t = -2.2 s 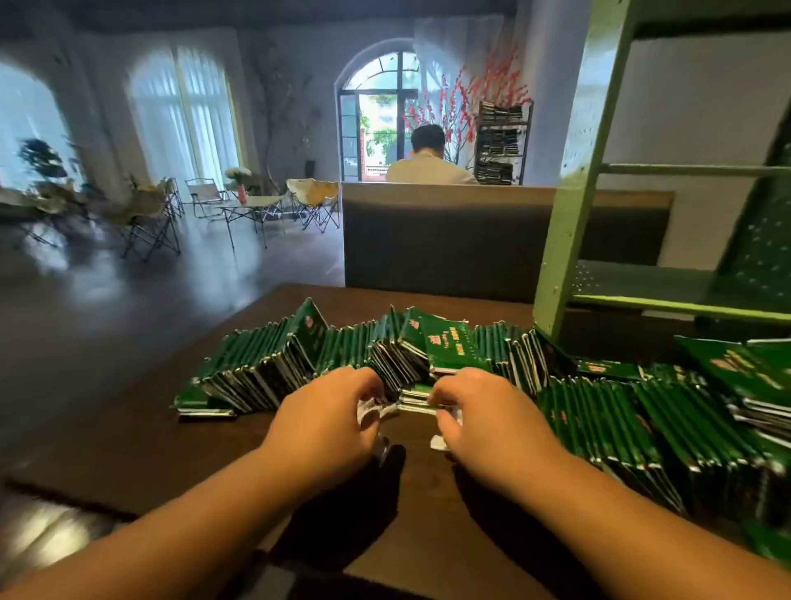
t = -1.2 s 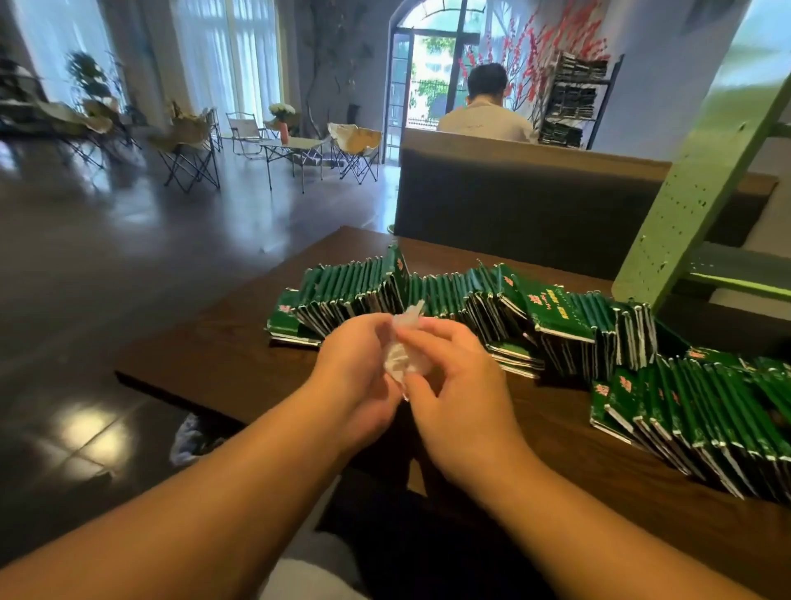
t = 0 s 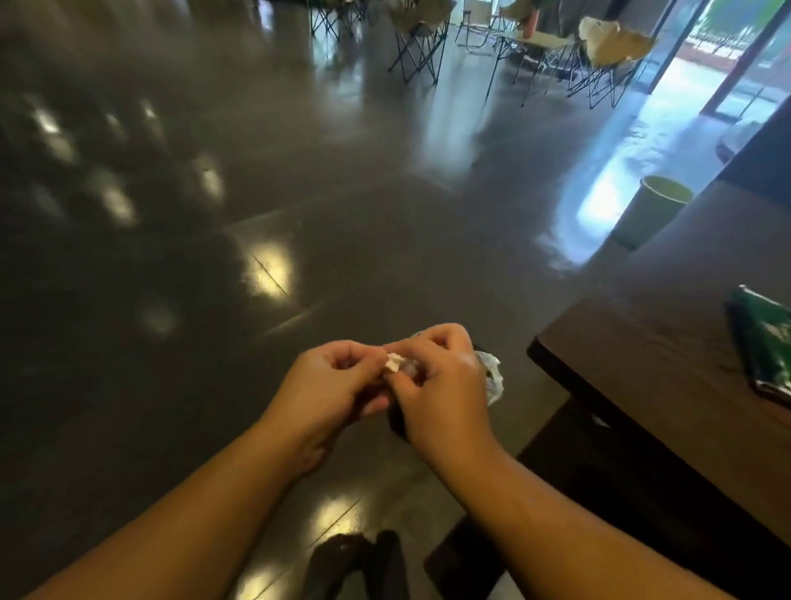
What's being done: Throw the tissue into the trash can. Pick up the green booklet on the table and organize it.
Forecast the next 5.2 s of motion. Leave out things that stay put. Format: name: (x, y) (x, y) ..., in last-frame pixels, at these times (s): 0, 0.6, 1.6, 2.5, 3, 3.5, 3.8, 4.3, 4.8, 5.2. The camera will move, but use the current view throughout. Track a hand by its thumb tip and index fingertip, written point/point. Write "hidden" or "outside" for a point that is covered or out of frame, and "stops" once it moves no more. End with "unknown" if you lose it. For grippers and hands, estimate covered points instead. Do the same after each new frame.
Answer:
crumpled white tissue: (398, 364) (439, 329) hidden hidden hidden hidden hidden hidden hidden hidden
left hand: (385, 357)/(391, 359) (432, 335)/(429, 323) (601, 233)/(611, 203) unknown
right hand: (389, 363)/(383, 354) (460, 378)/(466, 355) (655, 380)/(769, 269) unknown

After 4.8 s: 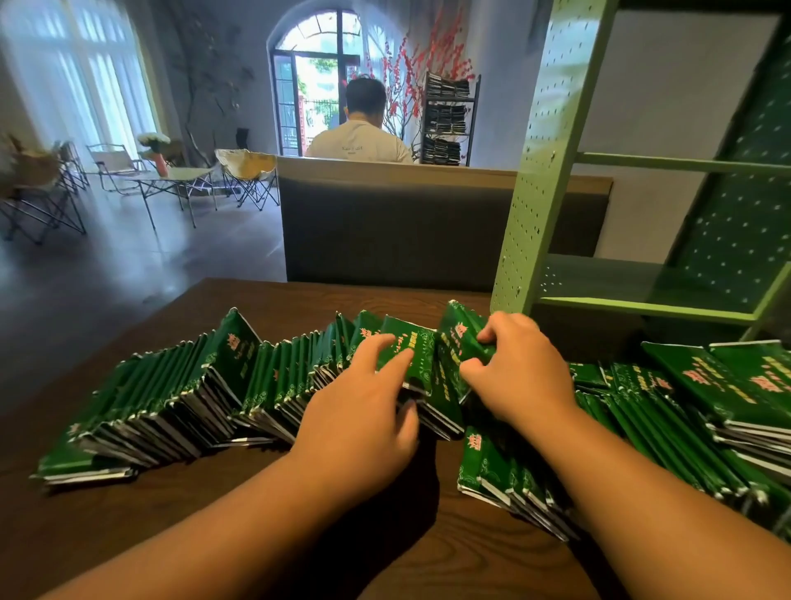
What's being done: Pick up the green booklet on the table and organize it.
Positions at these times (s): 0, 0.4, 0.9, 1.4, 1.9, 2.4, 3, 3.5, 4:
stack of green booklets: (467, 344) (415, 318) (400, 312) (407, 346) (418, 350) (412, 347) (422, 341) (424, 347) (408, 353)
left hand: (421, 398)/(418, 333) (403, 312)/(433, 319) (361, 305)/(409, 314) (379, 355)/(400, 339) (381, 346)/(393, 329) (377, 342)/(370, 306) (340, 326)/(335, 306) (417, 376)/(404, 323) (384, 359)/(379, 333)
right hand: (466, 355)/(478, 339) (432, 348)/(441, 318) (420, 352)/(442, 293) (373, 405)/(439, 308) (373, 406)/(473, 287) (416, 391)/(482, 300) (433, 372)/(494, 296) unknown

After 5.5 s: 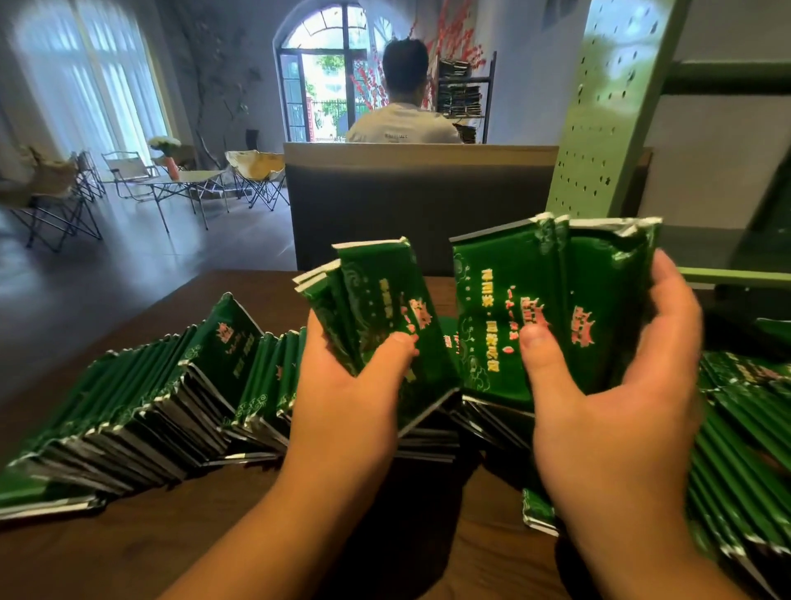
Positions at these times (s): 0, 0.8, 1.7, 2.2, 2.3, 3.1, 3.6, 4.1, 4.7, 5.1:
stack of green booklets: (482, 324) (468, 344) (471, 348) (464, 356) (458, 346) (457, 364) (439, 365) (440, 364) (447, 361) (458, 363)
left hand: (414, 336)/(400, 303) (486, 385)/(445, 321) (458, 334)/(440, 321) (439, 372)/(416, 322) (402, 353)/(382, 309) (497, 382)/(444, 326) (490, 402)/(430, 323) (432, 362)/(414, 327) (418, 357)/(407, 326) (434, 350)/(426, 318)
right hand: (524, 333)/(641, 245) (492, 356)/(557, 268) (504, 333)/(569, 274) (551, 334)/(607, 268) (556, 330)/(621, 262) (511, 368)/(521, 292) (469, 375)/(491, 306) (487, 359)/(487, 333) (513, 353)/(502, 324) (509, 352)/(514, 324)

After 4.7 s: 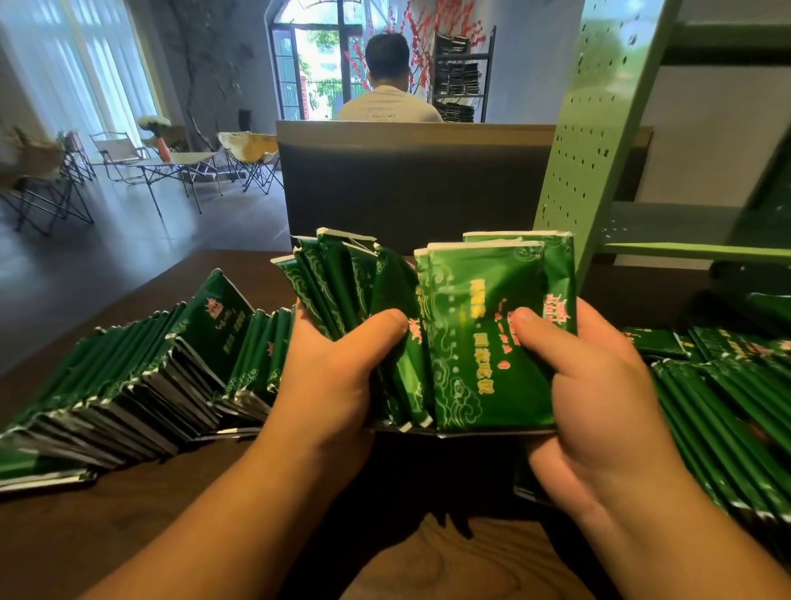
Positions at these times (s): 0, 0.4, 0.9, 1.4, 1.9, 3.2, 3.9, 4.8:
stack of green booklets: (439, 332) (450, 333) (455, 338) (465, 329) (450, 325) (442, 328) (435, 349) (459, 346)
left hand: (408, 326)/(398, 297) (425, 318)/(418, 289) (434, 341)/(423, 296) (416, 334)/(407, 293) (451, 339)/(397, 283) (427, 325)/(420, 289) (444, 342)/(460, 311) (437, 329)/(456, 259)
right hand: (506, 323)/(495, 293) (501, 322)/(507, 293) (516, 306)/(507, 276) (554, 298)/(554, 278) (519, 297)/(528, 270) (511, 302)/(489, 284) (476, 330)/(446, 291) (469, 355)/(502, 250)

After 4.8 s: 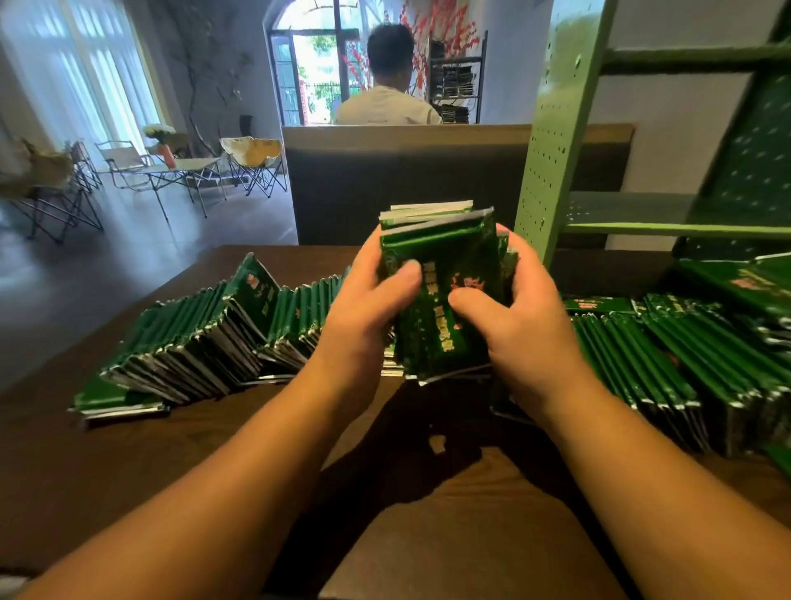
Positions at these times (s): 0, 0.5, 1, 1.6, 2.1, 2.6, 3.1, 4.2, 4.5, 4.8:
stack of green booklets: (441, 291) (417, 360) (354, 342) (358, 339) (350, 340) (404, 341) (410, 345) (408, 348) (408, 354) (425, 343)
green booklet: hidden hidden (444, 291) (456, 305) (377, 329) (421, 365) (426, 371) (413, 393) (411, 391) (423, 368)
left hand: (423, 273)/(437, 229) (441, 389)/(402, 305) (377, 340)/(320, 287) (381, 342)/(321, 287) (373, 345)/(330, 288) (419, 361)/(339, 271) (404, 401)/(341, 279) (382, 423)/(387, 293) (394, 424)/(389, 301) (409, 403)/(368, 286)
right hand: (446, 293)/(474, 225) (460, 400)/(452, 310) (451, 325)/(428, 300) (458, 332)/(460, 284) (401, 329)/(408, 282) (419, 375)/(435, 264) (416, 390)/(441, 271) (403, 436)/(438, 283) (399, 437)/(421, 301) (411, 417)/(423, 314)

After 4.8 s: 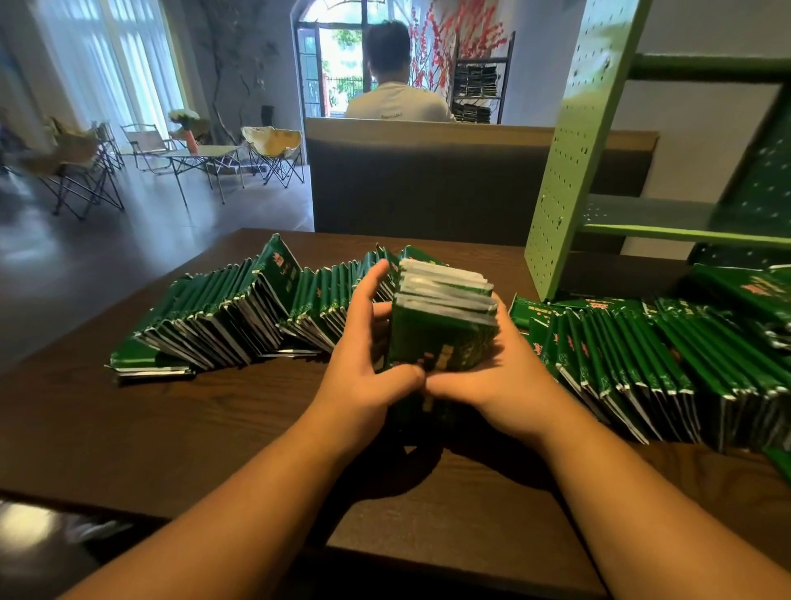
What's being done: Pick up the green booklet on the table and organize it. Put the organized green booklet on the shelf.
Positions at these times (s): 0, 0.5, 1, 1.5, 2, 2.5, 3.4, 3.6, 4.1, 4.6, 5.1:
stack of green booklets: (442, 324) (495, 276) (668, 187) (657, 176) (613, 182) stops
green booklet: (439, 346) (494, 285) (677, 176) (667, 151) (620, 153) hidden hidden hidden hidden hidden hidden
stack of green booklets: (591, 365) (591, 365) (591, 365) (591, 365) (591, 365) (591, 365) (591, 365) (591, 365) (576, 366) (575, 321) (470, 257)
left hand: (426, 375)/(392, 267) (463, 286)/(445, 228) (584, 205)/(584, 181) (536, 198)/(545, 167) (514, 185)/(522, 159) (516, 181)/(534, 162) (551, 193)/(570, 184) (552, 238)/(572, 231) (532, 302)/(549, 304) (540, 330)/(544, 318) (451, 216)/(514, 231)
right hand: (425, 392)/(441, 297) (465, 309)/(488, 234) (648, 194)/(634, 191) (660, 154)/(652, 161) (608, 158)/(615, 173) (637, 101)/(626, 148) (630, 160)/(652, 113) (586, 275)/(577, 209) (587, 388)/(555, 348) (593, 328)/(576, 308) (458, 295)/(472, 182)

